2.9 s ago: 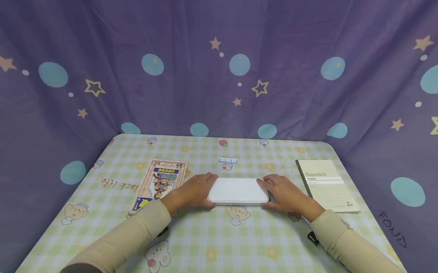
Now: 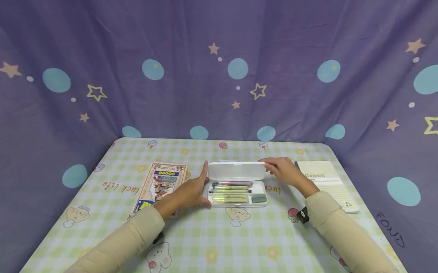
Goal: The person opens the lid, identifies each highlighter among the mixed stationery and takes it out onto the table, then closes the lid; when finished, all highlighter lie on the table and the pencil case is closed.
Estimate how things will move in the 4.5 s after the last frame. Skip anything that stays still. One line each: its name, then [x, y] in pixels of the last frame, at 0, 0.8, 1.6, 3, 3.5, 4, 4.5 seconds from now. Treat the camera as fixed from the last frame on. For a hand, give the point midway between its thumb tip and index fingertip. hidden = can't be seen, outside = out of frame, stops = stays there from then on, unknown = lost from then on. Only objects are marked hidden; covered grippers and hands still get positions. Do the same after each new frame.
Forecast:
right hand: [257, 163] [254, 159] [259, 163] [243, 182] stops

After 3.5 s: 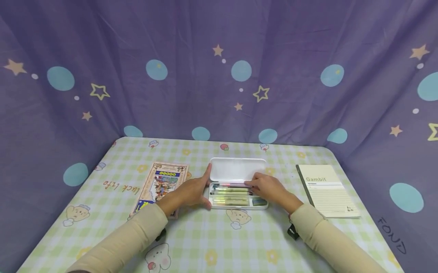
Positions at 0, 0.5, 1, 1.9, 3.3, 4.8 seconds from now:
pink highlighter: [236, 185] [236, 185] [237, 185] [264, 176] [284, 185] [286, 185]
right hand: [243, 187] [242, 188] [243, 186] [266, 177] [289, 185] [270, 180]

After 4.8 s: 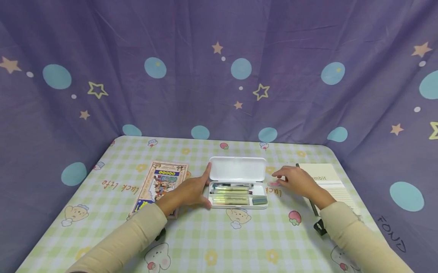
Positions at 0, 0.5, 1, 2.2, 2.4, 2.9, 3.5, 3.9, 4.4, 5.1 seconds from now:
pale yellow highlighter: [232, 188] [232, 188] [232, 188] [233, 188] [237, 187] [246, 183] [265, 183] [277, 184] [284, 187] [284, 188]
right hand: [270, 179] [251, 182] [242, 188] [242, 187] [245, 185] [255, 182] [271, 184] [284, 184] [291, 188] [293, 189]

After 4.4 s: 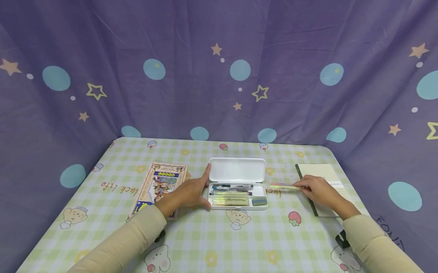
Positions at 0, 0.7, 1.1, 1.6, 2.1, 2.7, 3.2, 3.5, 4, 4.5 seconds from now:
right hand: [291, 188] [292, 189] [293, 189] [292, 188] [285, 184] [266, 185] [253, 188] [246, 189] [237, 195] [236, 195]

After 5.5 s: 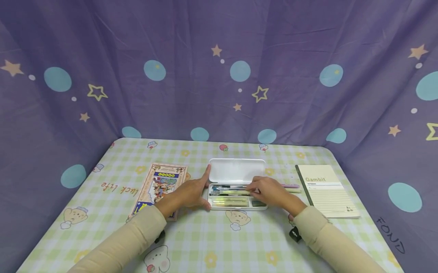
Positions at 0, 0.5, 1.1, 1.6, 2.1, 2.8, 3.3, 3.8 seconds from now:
pale yellow highlighter: [236, 193] [245, 189] [264, 188] [276, 189] [282, 192] stops
right hand: [242, 193] [253, 190] [270, 190] [283, 191] [290, 194] [292, 194] [292, 192] [284, 192]

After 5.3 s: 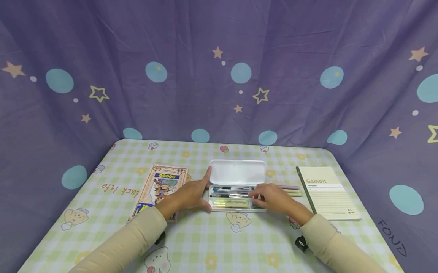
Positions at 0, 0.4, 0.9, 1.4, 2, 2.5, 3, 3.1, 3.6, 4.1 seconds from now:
pale yellow highlighter: [231, 200] [231, 200] [231, 200] [231, 201] [235, 206] [244, 200] [258, 193] [261, 192] [277, 187] [283, 185]
right hand: [245, 200] [238, 205] [237, 207] [237, 208] [241, 204] [252, 198] [266, 192] [269, 191] [282, 187] [289, 186]

